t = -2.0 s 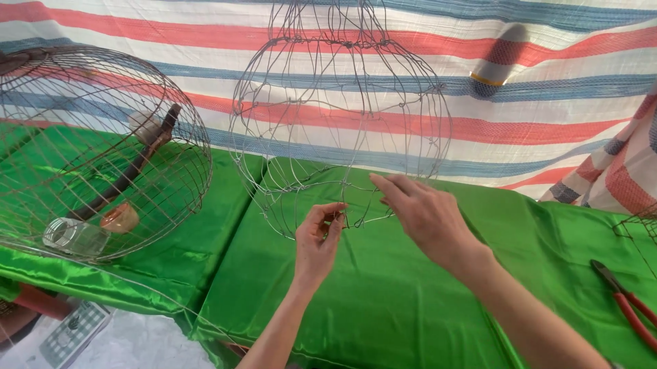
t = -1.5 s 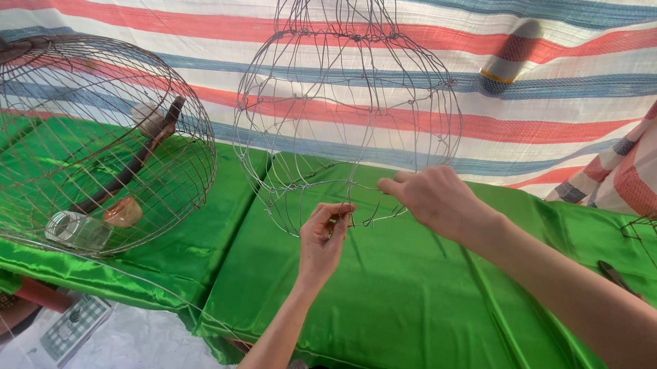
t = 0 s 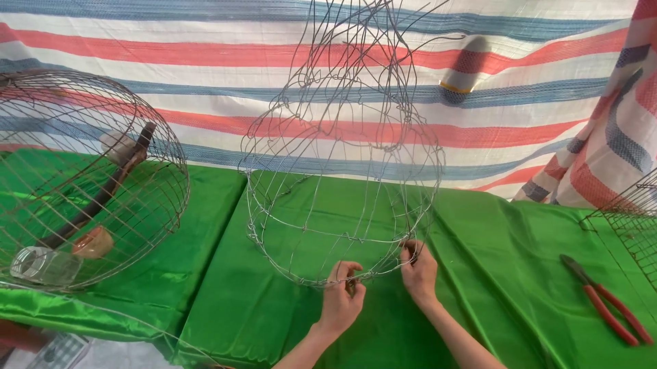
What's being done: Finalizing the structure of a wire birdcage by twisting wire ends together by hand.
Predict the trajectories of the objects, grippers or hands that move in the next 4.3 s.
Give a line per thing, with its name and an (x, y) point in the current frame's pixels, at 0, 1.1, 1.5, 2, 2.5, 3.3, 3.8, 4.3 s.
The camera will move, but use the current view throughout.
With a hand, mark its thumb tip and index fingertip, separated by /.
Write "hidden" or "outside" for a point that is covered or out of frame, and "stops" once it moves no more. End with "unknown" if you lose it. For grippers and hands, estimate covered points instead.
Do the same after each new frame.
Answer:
unfinished silver wire birdcage frame: (344, 159) (341, 158) (342, 158) (341, 147) (322, 146) (315, 144) (314, 145) (319, 133)
left hand: (361, 285)/(364, 273) (367, 283)/(367, 278) (364, 284)/(365, 275) (362, 282)/(361, 273) (350, 269)/(349, 261) (342, 267)/(340, 261) (346, 268)/(345, 261) (333, 263)/(326, 223)
right hand: (403, 251)/(401, 246) (402, 251)/(399, 249) (402, 251)/(401, 249) (407, 245)/(402, 232) (412, 226)/(393, 217) (401, 216)/(382, 228) (403, 213)/(386, 229) (408, 193)/(389, 201)

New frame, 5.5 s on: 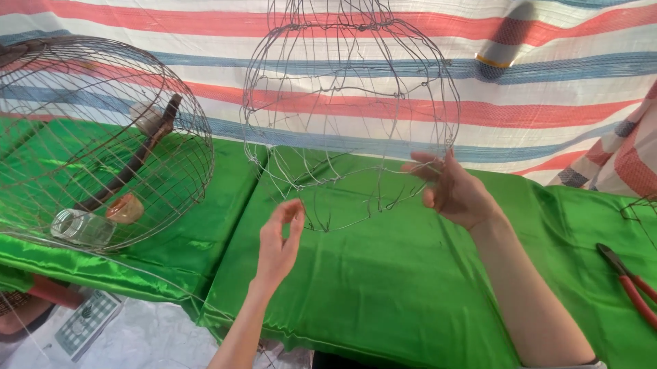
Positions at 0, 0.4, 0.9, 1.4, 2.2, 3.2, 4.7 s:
unfinished silver wire birdcage frame: (351, 103) (349, 104) (330, 96) (353, 116) (382, 119) (377, 121) (379, 112)
left hand: (301, 214)/(305, 204) (318, 225)/(321, 239) (303, 211)/(311, 230) (328, 242)/(331, 248) (388, 252)/(373, 256) (384, 241)/(375, 246) (377, 239)/(371, 244)
right hand: (454, 148)/(416, 156) (449, 146)/(411, 155) (428, 176)/(418, 169) (430, 204)/(427, 199) (421, 237)/(411, 222) (426, 224)/(415, 219) (393, 238)/(379, 224)

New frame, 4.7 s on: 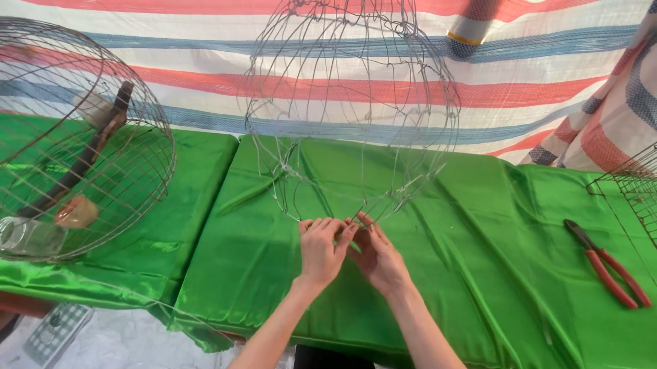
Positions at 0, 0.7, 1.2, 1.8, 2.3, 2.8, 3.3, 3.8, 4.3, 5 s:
unfinished silver wire birdcage frame: (351, 94) (349, 90) (349, 91) (312, 85) (315, 87) (312, 87) (314, 86) (314, 86) (315, 87) (320, 88)
left hand: (356, 229)/(349, 234) (333, 217)/(336, 216) (333, 220)/(336, 218) (317, 226)/(322, 225) (319, 225)/(321, 221) (315, 235)/(315, 229) (318, 228)/(318, 216) (316, 219)/(316, 211) (321, 228)/(323, 224) (311, 218)/(319, 221)
right hand: (372, 227)/(358, 212) (362, 218)/(354, 207) (371, 207)/(364, 189) (408, 162)/(399, 144) (285, 102)/(303, 75) (292, 75)/(307, 75) (291, 72)/(306, 77) (286, 75)/(300, 82) (291, 69)/(310, 78) (296, 77)/(320, 91)

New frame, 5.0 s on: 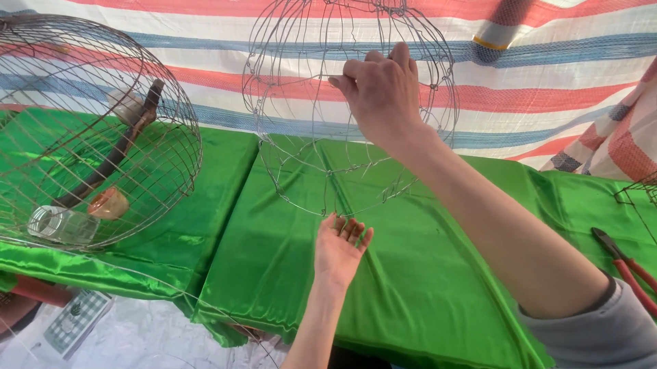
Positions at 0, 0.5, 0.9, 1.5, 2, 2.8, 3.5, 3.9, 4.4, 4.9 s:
unfinished silver wire birdcage frame: (351, 88) (350, 86) (351, 86) (354, 88) (363, 86) (367, 83) (359, 89) (361, 92) stops
left hand: (335, 216)/(342, 220) (347, 214)/(361, 210) (358, 220)/(368, 210) (343, 222)/(353, 200) (358, 223)/(365, 210) (359, 224)/(362, 213) (353, 206)/(361, 209) (362, 213)/(363, 220) (352, 223)/(363, 207) (346, 220)/(368, 213)
right hand: (331, 76)/(353, 90) (329, 76)/(352, 87) (335, 68)/(355, 86) (337, 67)/(360, 87) (364, 43)/(379, 71) (373, 49)/(387, 77) (346, 74)/(363, 89) (350, 87)/(367, 100) (363, 77)/(377, 95) (369, 84)/(379, 95)

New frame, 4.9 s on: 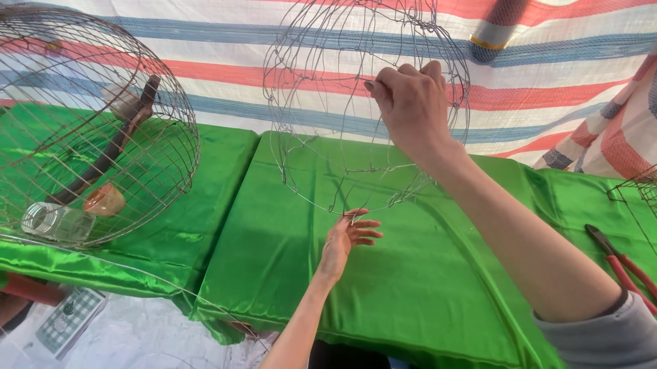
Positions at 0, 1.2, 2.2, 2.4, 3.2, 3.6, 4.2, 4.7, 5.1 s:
left hand: (346, 218)/(367, 211) (358, 216)/(365, 211) (363, 218)/(364, 211) (360, 217)/(362, 210) (360, 216)/(360, 208) (363, 216)/(363, 207) (362, 213)/(360, 207) (363, 219)/(368, 217) (366, 227)/(370, 220)
right hand: (371, 82)/(380, 94) (365, 97)/(374, 105) (373, 96)/(376, 105) (364, 105)/(372, 85) (375, 205)/(370, 201) (364, 205)/(362, 200) (362, 210)/(362, 203) (364, 216)/(364, 212) (367, 219)/(367, 214)

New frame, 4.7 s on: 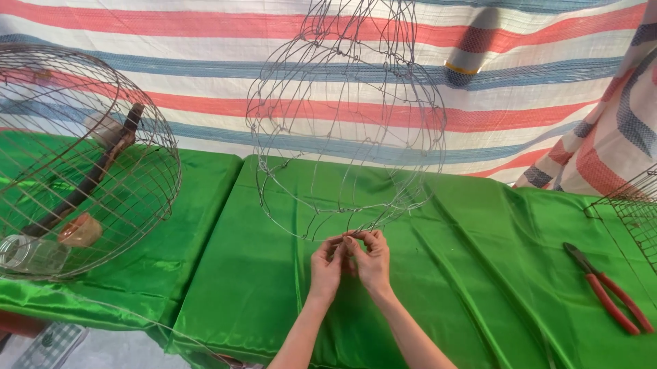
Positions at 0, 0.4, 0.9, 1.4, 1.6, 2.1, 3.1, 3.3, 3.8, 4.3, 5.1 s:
unfinished silver wire birdcage frame: (347, 121) (348, 123) (347, 118) (348, 118) (349, 119) (352, 125) (360, 123) stops
left hand: (345, 242)/(350, 240) (349, 250)/(352, 242) (340, 243)/(344, 239) (345, 244)/(347, 254) (345, 243)/(343, 248) (347, 246)/(340, 250) (337, 225)/(343, 241) (337, 228)/(347, 240) (351, 234)/(352, 243) (347, 237)/(353, 237) (338, 241)/(349, 233)

